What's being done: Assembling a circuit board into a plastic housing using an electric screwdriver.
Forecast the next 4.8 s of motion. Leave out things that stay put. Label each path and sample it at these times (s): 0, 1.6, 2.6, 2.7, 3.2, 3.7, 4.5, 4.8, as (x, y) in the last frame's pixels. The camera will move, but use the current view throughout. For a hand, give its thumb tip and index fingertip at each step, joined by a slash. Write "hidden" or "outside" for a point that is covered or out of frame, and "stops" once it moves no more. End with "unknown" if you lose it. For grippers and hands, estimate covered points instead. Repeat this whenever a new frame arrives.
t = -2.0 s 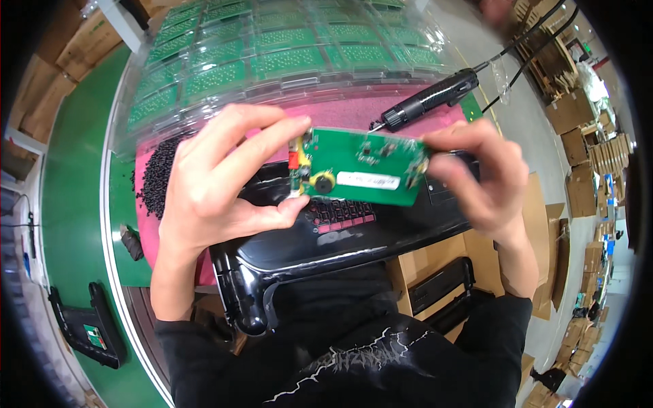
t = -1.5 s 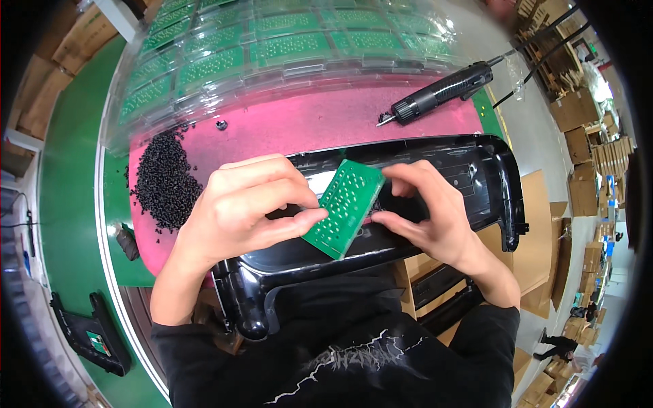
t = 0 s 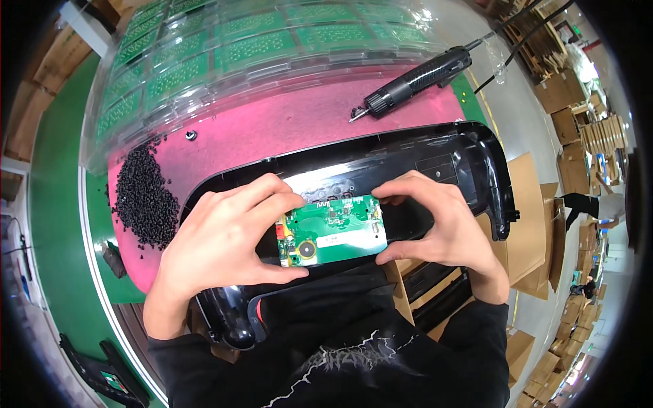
green circuit board: (332, 232) (328, 209) stops
black electric screwdriver: (416, 83) (416, 83) (421, 41) (438, 60) (435, 223) (461, 250) (467, 253) (470, 177)
left hand: (293, 265)/(297, 205) (289, 250)/(294, 189) (290, 216)/(279, 181) (297, 214)/(287, 183) (281, 207)/(291, 197) (295, 207)/(296, 192) (284, 196)/(295, 189) (297, 219)/(291, 208)
right hand: (380, 258)/(378, 192) (373, 228)/(370, 171) (310, 185)/(510, 38) (322, 186)/(510, 47) (559, 252)/(490, 168) (589, 308)/(581, 230) (573, 332)/(572, 244) (509, 176)/(455, 130)

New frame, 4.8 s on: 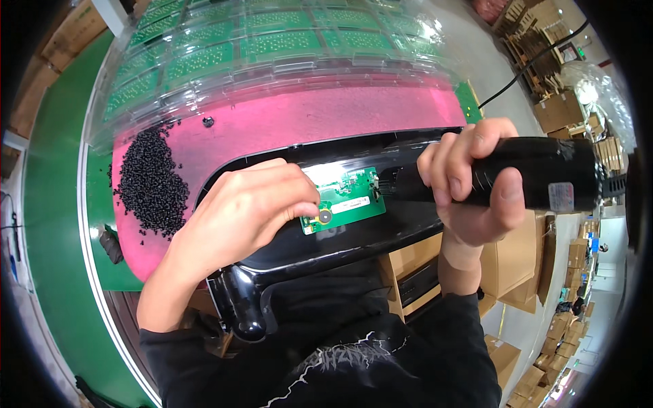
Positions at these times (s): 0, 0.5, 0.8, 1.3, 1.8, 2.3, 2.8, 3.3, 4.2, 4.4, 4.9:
black electric screwdriver: (490, 175) (479, 156) (474, 133) (467, 203) (475, 234) (449, 205) (456, 195) (409, 182) (461, 227) (464, 229) (428, 221)
left hand: (313, 213)/(308, 201) (301, 228)/(309, 211) (297, 224)/(296, 215) (321, 238)/(314, 217) (316, 218)/(319, 203) (308, 209)/(311, 194) (295, 168)/(296, 158) (283, 165)/(288, 161) (312, 209)/(317, 197) (315, 213)/(321, 195) (302, 186)/(294, 180)
right hand: (519, 178)/(473, 138) (496, 150)/(455, 127) (444, 146)/(420, 124) (583, 218)/(529, 173) (586, 299)/(573, 225) (557, 288)/(483, 172) (551, 233)/(459, 146) (414, 202)/(368, 141) (588, 309)/(553, 205) (573, 322)/(543, 212) (465, 269)/(391, 184)

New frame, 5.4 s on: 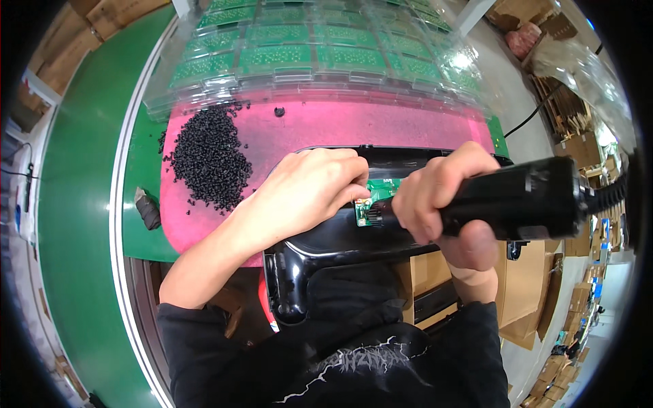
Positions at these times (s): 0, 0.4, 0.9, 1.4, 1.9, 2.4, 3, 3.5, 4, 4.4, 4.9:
green circuit board: (386, 199) (386, 199) (386, 199) (386, 199) (386, 199) (386, 199) (386, 199) (368, 220) (107, 239) (58, 238) (65, 277)
black plastic housing: (388, 214) (388, 214) (388, 214) (388, 214) (388, 214) (388, 214) (395, 213) (424, 184) (76, 172) (56, 228) (65, 272)
black electric screwdriver: (483, 202) (486, 195) (473, 210) (520, 219) (535, 205) (517, 193) (478, 125) (458, 118) stops
black plastic housing: (435, 302) (435, 302) (435, 302) (435, 302) (435, 302) (435, 302) (435, 302) (435, 302) (424, 308) (429, 295) (496, 280)
left hand: (360, 191)/(354, 180) (361, 187)/(355, 177) (359, 201)/(354, 189) (373, 214)/(369, 199) (363, 224)/(380, 171) (357, 232)/(374, 183) (336, 166)/(333, 147) (249, 191)/(261, 172) (57, 222)/(64, 207) (51, 257)/(54, 245) (92, 153)/(83, 120)
right hand: (475, 232)/(446, 186) (479, 215)/(447, 181) (416, 266)/(416, 200) (580, 272)/(542, 199) (550, 212)/(512, 175) (508, 217)/(488, 174) (523, 141)/(504, 128) (486, 270)/(469, 279) (376, 319)/(375, 321) (394, 313)/(394, 317) (490, 290)/(491, 280)

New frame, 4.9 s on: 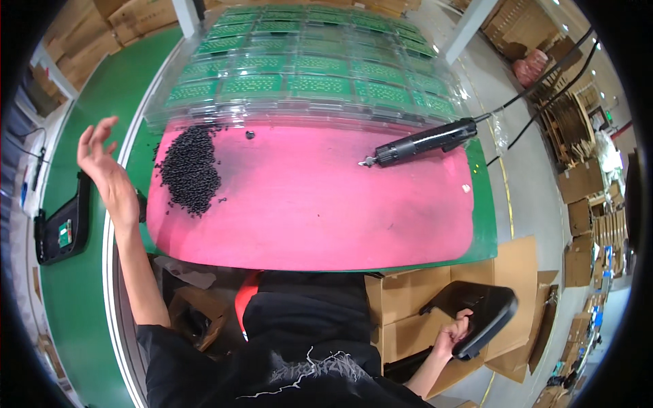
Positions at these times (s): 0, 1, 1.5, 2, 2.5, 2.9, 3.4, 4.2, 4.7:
black plastic housing: (475, 312) (358, 216) (356, 225) (349, 224) stops
green circuit board: hidden hidden (426, 62) (404, 40) (349, 142) (344, 165) (341, 218) (328, 221) (331, 203)
left hand: (101, 150)/(97, 123) (291, 179)/(285, 169) (305, 182)/(297, 172) (294, 164)/(292, 129) (295, 164)/(308, 116) (301, 192)/(311, 143) (287, 240)/(313, 196) (279, 243)/(299, 201) (284, 233)/(297, 190)
right hand: (469, 322)/(470, 312) (411, 244)/(409, 229) (440, 85)/(432, 66) (432, 58)/(423, 40) (394, 140)/(381, 118) (396, 199)/(414, 159) (376, 257)/(387, 205) (362, 259)/(372, 210) (367, 235)/(371, 190)

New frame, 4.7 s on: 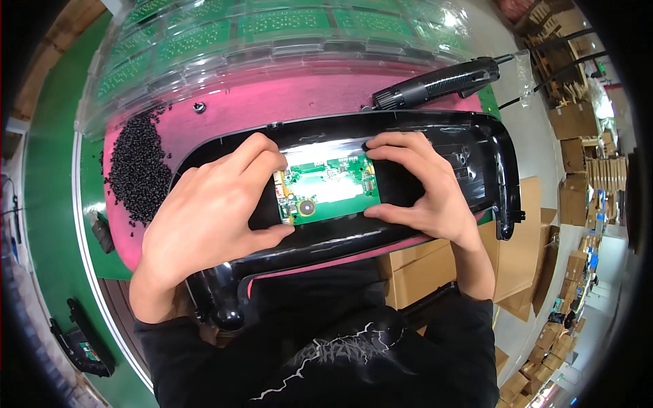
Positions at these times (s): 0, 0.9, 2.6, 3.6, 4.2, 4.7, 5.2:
black electric screwdriver: (437, 84) (437, 84) (437, 42) (484, 242) (494, 265) (487, 287) (519, 225)
left hand: (272, 228)/(276, 170) (274, 226)/(278, 166) (222, 137)/(231, 91) (296, 219)/(303, 200) (298, 192)/(314, 184) (301, 210)/(323, 199) (301, 191)/(297, 186)
right hand: (375, 209)/(375, 154) (375, 205)/(375, 151) (426, 23)/(410, 5) (517, 379)/(572, 263) (536, 396)/(602, 317) (505, 404)/(578, 339) (578, 314)/(603, 243)

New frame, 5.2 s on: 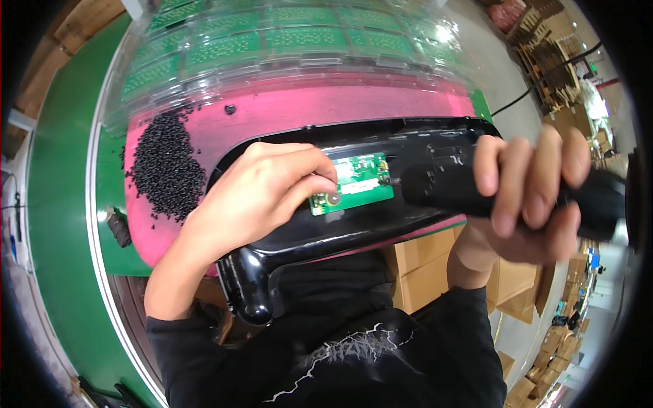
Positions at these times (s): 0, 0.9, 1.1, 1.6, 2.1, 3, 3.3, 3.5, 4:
black electric screwdriver: (510, 192) (483, 112) (479, 110) (481, 186) (466, 139) (435, 159) (464, 198) (475, 207) (454, 181)
left hand: (328, 183)/(324, 178) (317, 205)/(317, 192) (316, 202)/(314, 189) (332, 201)/(328, 181) (302, 130)/(299, 128) (304, 162)/(305, 148) (323, 181)/(325, 167) (329, 186)/(331, 172) (320, 138)/(303, 144)
right hand: (569, 232)/(574, 179) (432, 116)/(436, 97) (443, 108)/(437, 84) (584, 220)/(563, 158) (472, 131)/(437, 77) (388, 164)/(387, 113) (572, 264)/(558, 165) (580, 278)/(574, 182) (384, 223)/(401, 150)

